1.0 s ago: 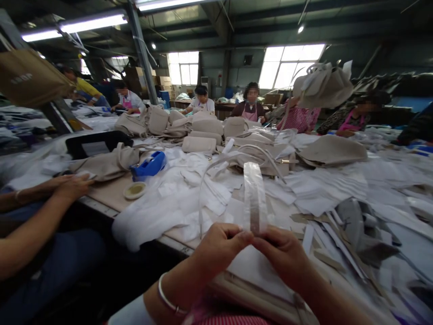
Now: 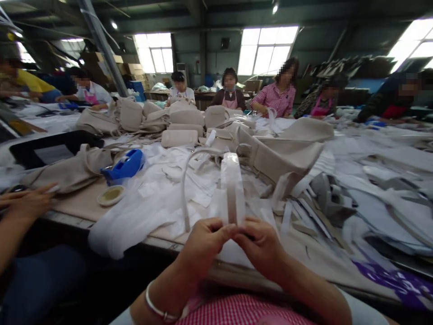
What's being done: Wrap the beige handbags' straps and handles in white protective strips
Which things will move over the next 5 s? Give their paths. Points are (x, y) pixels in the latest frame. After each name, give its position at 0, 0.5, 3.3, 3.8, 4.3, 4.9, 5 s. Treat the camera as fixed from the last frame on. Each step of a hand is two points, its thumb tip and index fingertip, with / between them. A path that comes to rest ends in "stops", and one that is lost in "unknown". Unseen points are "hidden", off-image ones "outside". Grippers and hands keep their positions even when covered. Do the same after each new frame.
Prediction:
beige handbag with straps: (240, 257) (251, 256) (252, 222) (246, 252) (235, 244) (236, 247) (236, 249)
translucent protective wrap: (232, 188) (241, 194) (234, 189) (237, 201) (232, 201) (229, 206) (229, 206)
left hand: (239, 228)/(237, 240) (244, 238)/(252, 246) unknown
right hand: (232, 232)/(231, 241) (249, 218)/(254, 235) (238, 226)/(239, 231) (246, 217)/(250, 228) (236, 236)/(231, 238) (231, 227)/(234, 234) (234, 227)/(231, 232)

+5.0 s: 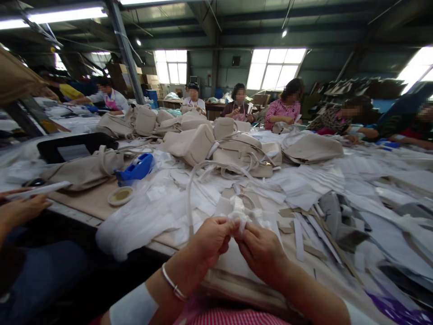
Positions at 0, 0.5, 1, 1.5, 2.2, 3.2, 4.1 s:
beige handbag with straps: (244, 262) (248, 260) (244, 253) (240, 247) (257, 255) (251, 244) (246, 244)
translucent protective wrap: (237, 217) (240, 216) (233, 207) (231, 211) (233, 210) (228, 222) (229, 220)
white protective strip: hidden hidden hidden (213, 230) (253, 236) (235, 228) (239, 222)
left hand: (241, 220)/(235, 231) (245, 233)/(237, 240) (237, 215)/(231, 223) (217, 222)/(214, 224) (235, 242)/(235, 246) (232, 234)/(229, 240) (235, 236)/(235, 246)
right hand: (241, 239)/(238, 244) (242, 217)/(247, 224) (238, 210)/(241, 220) (231, 211)/(236, 218) (232, 217)/(235, 221) (234, 234)/(229, 236) (234, 229)/(232, 235)

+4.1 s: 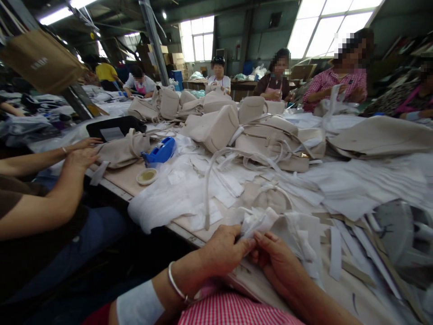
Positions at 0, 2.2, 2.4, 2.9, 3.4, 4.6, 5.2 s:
beige handbag with straps: (267, 253) (274, 242) (272, 247) (286, 256) (282, 260) (265, 264) (262, 270)
translucent protective wrap: (249, 221) (246, 215) (244, 214) (249, 214) (255, 221) (238, 218) (235, 220)
white protective strip: (260, 226) (250, 223) (248, 221) (254, 220) (248, 217) (250, 221) (249, 224)
small brown cardboard strip: hidden hidden hidden (342, 230) (347, 216) (231, 233) (232, 230)
left hand: (254, 241)/(253, 250) (246, 230)/(242, 232) (248, 230)/(242, 231) (257, 234)/(250, 236) (252, 230)/(252, 233) (243, 239)/(244, 244) (243, 240)/(240, 244)
right hand: (254, 234)/(251, 239) (305, 166)/(306, 163) (355, 203)/(349, 204) (342, 243)/(344, 242) (355, 227)/(341, 234) (250, 236)/(248, 242) (240, 239)/(248, 245)

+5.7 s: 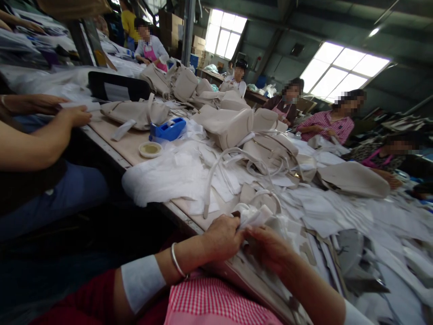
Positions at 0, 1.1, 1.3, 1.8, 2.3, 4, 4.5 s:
translucent protective wrap: (244, 212) (250, 215) (251, 213) (252, 213) (252, 214) hidden (243, 211)
white protective strip: (258, 218) (264, 222) (263, 222) (260, 227) (259, 228) hidden hidden
small brown cardboard strip: (237, 217) (235, 227) (237, 224) (235, 222) (238, 218) hidden (242, 227)
left hand: (249, 231)/(243, 236) (253, 241)/(248, 237) (251, 244)/(244, 225) (252, 229)/(247, 222) (246, 212)/(244, 226) unknown
right hand: (247, 228)/(242, 223) (244, 225)/(239, 223) (246, 220)/(242, 219) (248, 221)/(242, 219) (248, 219)/(243, 216) (242, 227)/(239, 231) (253, 219)/(249, 223)

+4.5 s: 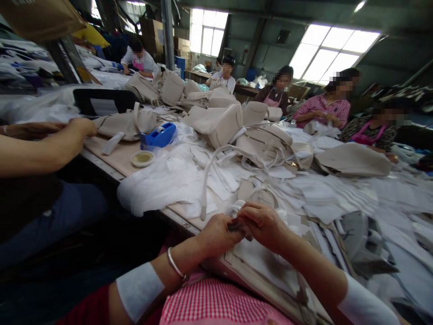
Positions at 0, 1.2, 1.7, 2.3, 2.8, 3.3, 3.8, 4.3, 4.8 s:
white protective strip: hidden hidden (240, 224) hidden hidden hidden hidden hidden (249, 229)
right hand: (244, 216)/(241, 221) (235, 218)/(236, 224) (240, 222)/(240, 230) (240, 226)/(246, 232) (238, 224)/(242, 229) (240, 232)/(241, 232) (239, 224)/(239, 228) (242, 228)/(240, 229) (242, 231)/(244, 233)

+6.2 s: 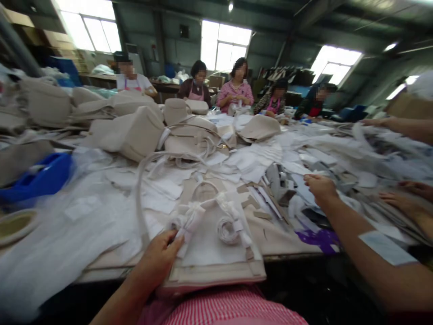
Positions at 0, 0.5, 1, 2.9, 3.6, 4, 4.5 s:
beige handbag with straps: (213, 237) (214, 235) (214, 237) (215, 254) (208, 253) (208, 247) (218, 243)
translucent protective wrap: (179, 222) (184, 212) (182, 215) (185, 222) stops
left hand: (187, 234)/(190, 237) (188, 231)/(189, 233) (188, 232)/(189, 235) (185, 249)/(188, 249) (186, 243)/(189, 246) (185, 245)/(194, 238) (193, 244)/(186, 237)

